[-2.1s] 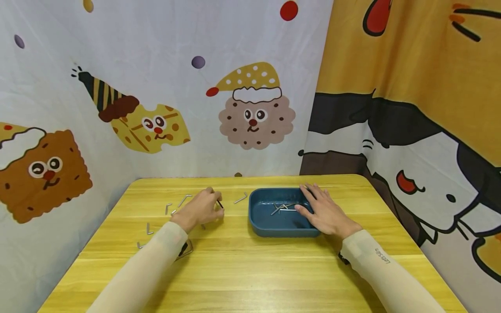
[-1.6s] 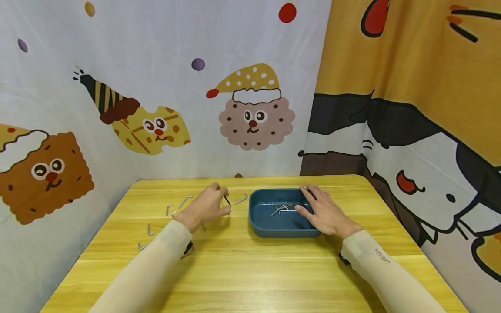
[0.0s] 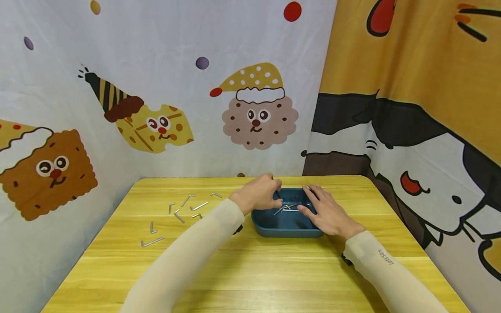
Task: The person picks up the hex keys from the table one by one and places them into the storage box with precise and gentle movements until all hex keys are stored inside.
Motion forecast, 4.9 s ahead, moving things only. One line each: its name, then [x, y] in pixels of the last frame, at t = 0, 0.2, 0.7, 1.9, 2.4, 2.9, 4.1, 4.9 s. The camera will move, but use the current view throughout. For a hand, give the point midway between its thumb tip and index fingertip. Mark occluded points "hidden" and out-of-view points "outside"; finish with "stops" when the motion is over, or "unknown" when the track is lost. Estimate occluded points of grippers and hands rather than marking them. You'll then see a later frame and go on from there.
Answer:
black hex key: [278, 194] [282, 196] [288, 201] [296, 208] stops
left hand: [282, 198] [286, 200] [291, 206] [287, 202] [265, 191] [250, 195] [244, 205] [238, 202]

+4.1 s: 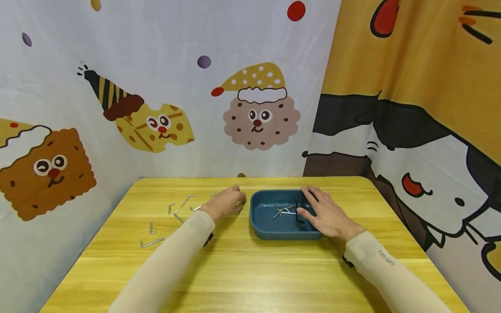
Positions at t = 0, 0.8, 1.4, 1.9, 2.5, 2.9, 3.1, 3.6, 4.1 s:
left hand: [245, 206] [239, 203] [236, 204] [235, 202] [240, 198] [244, 196] [248, 193] [259, 194] [271, 192]

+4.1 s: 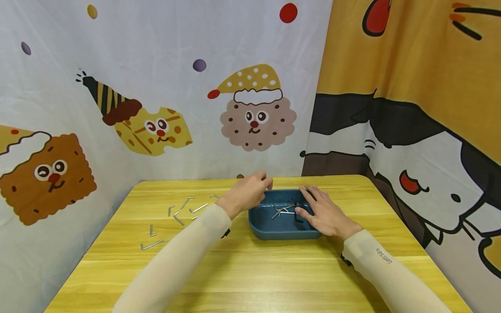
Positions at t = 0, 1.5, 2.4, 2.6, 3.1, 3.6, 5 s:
left hand: [269, 192] [285, 202] [291, 205] [291, 205] [287, 203] [272, 201] [216, 204]

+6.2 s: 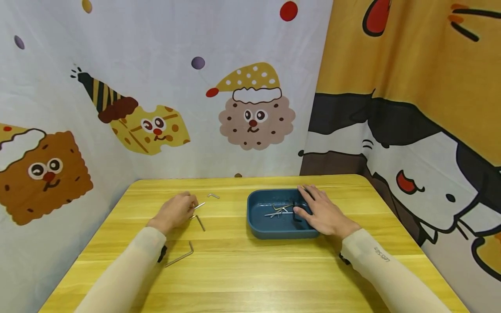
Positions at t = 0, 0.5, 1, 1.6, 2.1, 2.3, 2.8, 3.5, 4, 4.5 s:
long silver hex key: [200, 205] [200, 205] [198, 205] [197, 203] [196, 203] [198, 202] [202, 200] [215, 197] [222, 197] [230, 194]
left hand: [195, 209] [194, 209] [194, 209] [192, 209] [192, 209] [193, 210] [200, 205] [216, 200] [223, 198] [232, 197]

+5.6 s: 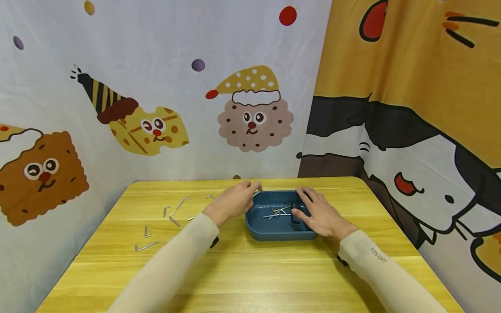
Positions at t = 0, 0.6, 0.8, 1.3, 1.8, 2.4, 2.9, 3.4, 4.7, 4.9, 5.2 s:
long silver hex key: [255, 193] [270, 197] [275, 198] [280, 206] [277, 211] [269, 213] stops
left hand: [258, 197] [274, 200] [278, 202] [286, 203] [287, 204] [288, 206] [275, 203] [250, 199] [214, 205] stops

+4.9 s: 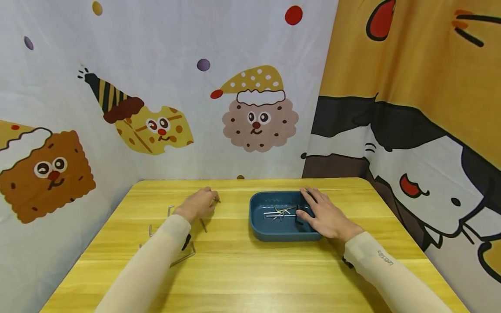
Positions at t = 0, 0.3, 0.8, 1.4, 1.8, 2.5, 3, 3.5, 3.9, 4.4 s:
left hand: [218, 205] [218, 206] [217, 207] [217, 207] [218, 206] [221, 205] [226, 203] [233, 201] [242, 198] [256, 198]

